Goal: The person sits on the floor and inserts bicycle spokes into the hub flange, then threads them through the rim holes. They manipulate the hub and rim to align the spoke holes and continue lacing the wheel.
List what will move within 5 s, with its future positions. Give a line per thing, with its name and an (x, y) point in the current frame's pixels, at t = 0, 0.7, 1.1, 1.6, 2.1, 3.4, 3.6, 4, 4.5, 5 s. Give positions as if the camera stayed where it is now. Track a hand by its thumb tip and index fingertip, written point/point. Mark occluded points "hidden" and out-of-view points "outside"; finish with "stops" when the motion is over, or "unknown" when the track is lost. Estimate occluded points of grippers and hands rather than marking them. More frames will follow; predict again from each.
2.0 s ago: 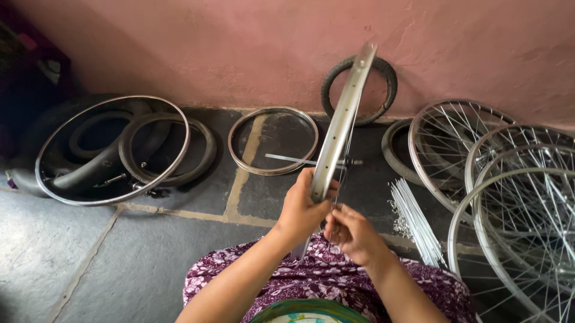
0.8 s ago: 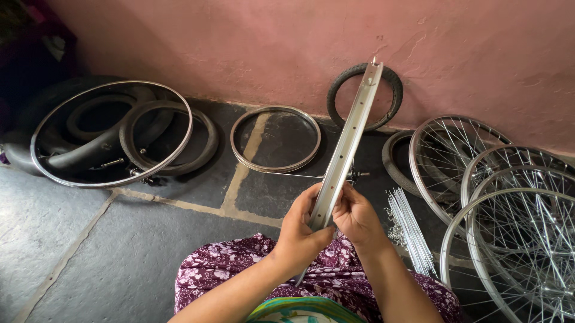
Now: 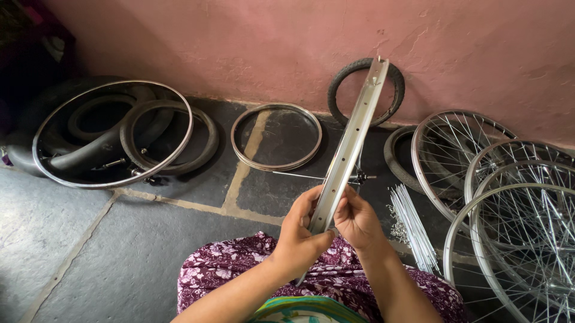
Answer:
silver bicycle rim: (348, 158) (344, 156) (335, 152) (324, 148) (327, 152) (333, 147) stops
black wheel hub: (356, 178) (345, 181) (340, 175) (330, 166) (331, 171) (313, 171) stops
thin metal spoke: (300, 176) (294, 170) (292, 162) (280, 157) (283, 166) stops
small metal spoke nipple: hidden hidden hidden hidden (340, 188) (313, 184) (319, 193) (323, 198) (321, 198) hidden
left hand: (333, 234)/(327, 188) (328, 224)/(336, 198) (316, 226)/(325, 198) (312, 210)/(320, 185) (319, 207)/(325, 181) (327, 217)/(327, 181) (328, 217)/(326, 180) (331, 221)/(332, 187) (330, 221)/(328, 187) (330, 220)/(326, 188)
right hand: (350, 186)/(344, 185) (341, 219)/(338, 216) (401, 238)/(399, 237) (397, 241)/(406, 238) (342, 194)/(346, 188) (318, 199)/(315, 188) (308, 201)/(321, 188) (310, 203)/(323, 192) (317, 209)/(321, 191) (312, 199)/(317, 194)

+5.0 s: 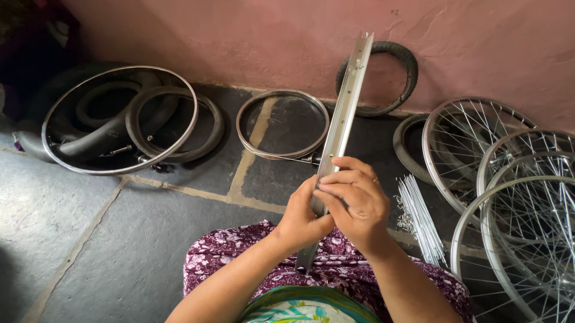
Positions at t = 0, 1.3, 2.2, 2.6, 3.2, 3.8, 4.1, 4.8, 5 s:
silver bicycle rim: (339, 139) (314, 145) (305, 151) (304, 151) (318, 152) (310, 152) (299, 157) (300, 156) (306, 156)
black wheel hub: (317, 160) (331, 160) (325, 161) (326, 162) (344, 162) (335, 161) (328, 162) (329, 161) (335, 159)
thin metal spoke: (289, 159) (284, 168) (253, 177) (258, 177) (326, 166) (320, 165) (325, 164) (368, 155) (375, 157)
small metal spoke nipple: hidden (305, 187) (297, 201) (298, 205) (311, 200) (302, 205) (293, 213) (294, 210) (300, 208)
left hand: (335, 211)/(332, 178) (288, 187)/(285, 166) (241, 182)/(238, 177) (244, 183)/(242, 180) (280, 183)/(277, 177) (266, 180)/(265, 175) (269, 178)/(268, 177) (310, 173)/(304, 162) (318, 173)/(314, 168)
right hand: (316, 189)/(321, 184) (305, 256)/(295, 241) (312, 272)/(298, 261) (309, 274)/(296, 265) (315, 271)/(302, 250) (312, 276)/(298, 257) (309, 280)/(296, 271) (310, 277)/(296, 260) (312, 274)/(297, 256)

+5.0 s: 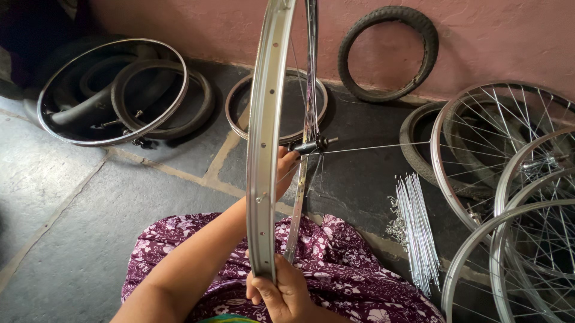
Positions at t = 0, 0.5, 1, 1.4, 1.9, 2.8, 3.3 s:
silver bicycle rim: (273, 139) (266, 138) (269, 139) (270, 140) (264, 141) (282, 116) (286, 106)
black wheel hub: (308, 146) (301, 145) (299, 147) (288, 142) (298, 147) (292, 143) (296, 135)
thin metal spoke: (367, 148) (356, 124) (290, 167) (281, 169) (290, 166) (308, 161) (323, 159)
small metal spoke nipple: (260, 199) (256, 196) (256, 197) (259, 199) (249, 201) (258, 183) hidden
left hand: (298, 162)/(294, 156) (299, 161)/(299, 156) (252, 196)/(248, 189) (246, 201)/(246, 194) (278, 267)/(249, 204) (260, 233)/(241, 182) (277, 197)/(253, 138)
right hand: (259, 277)/(248, 253) (256, 279)/(245, 255) (259, 277)/(249, 256) (261, 278)/(249, 258) (257, 283)/(268, 242) (303, 151)/(312, 161) (319, 171)/(324, 175)

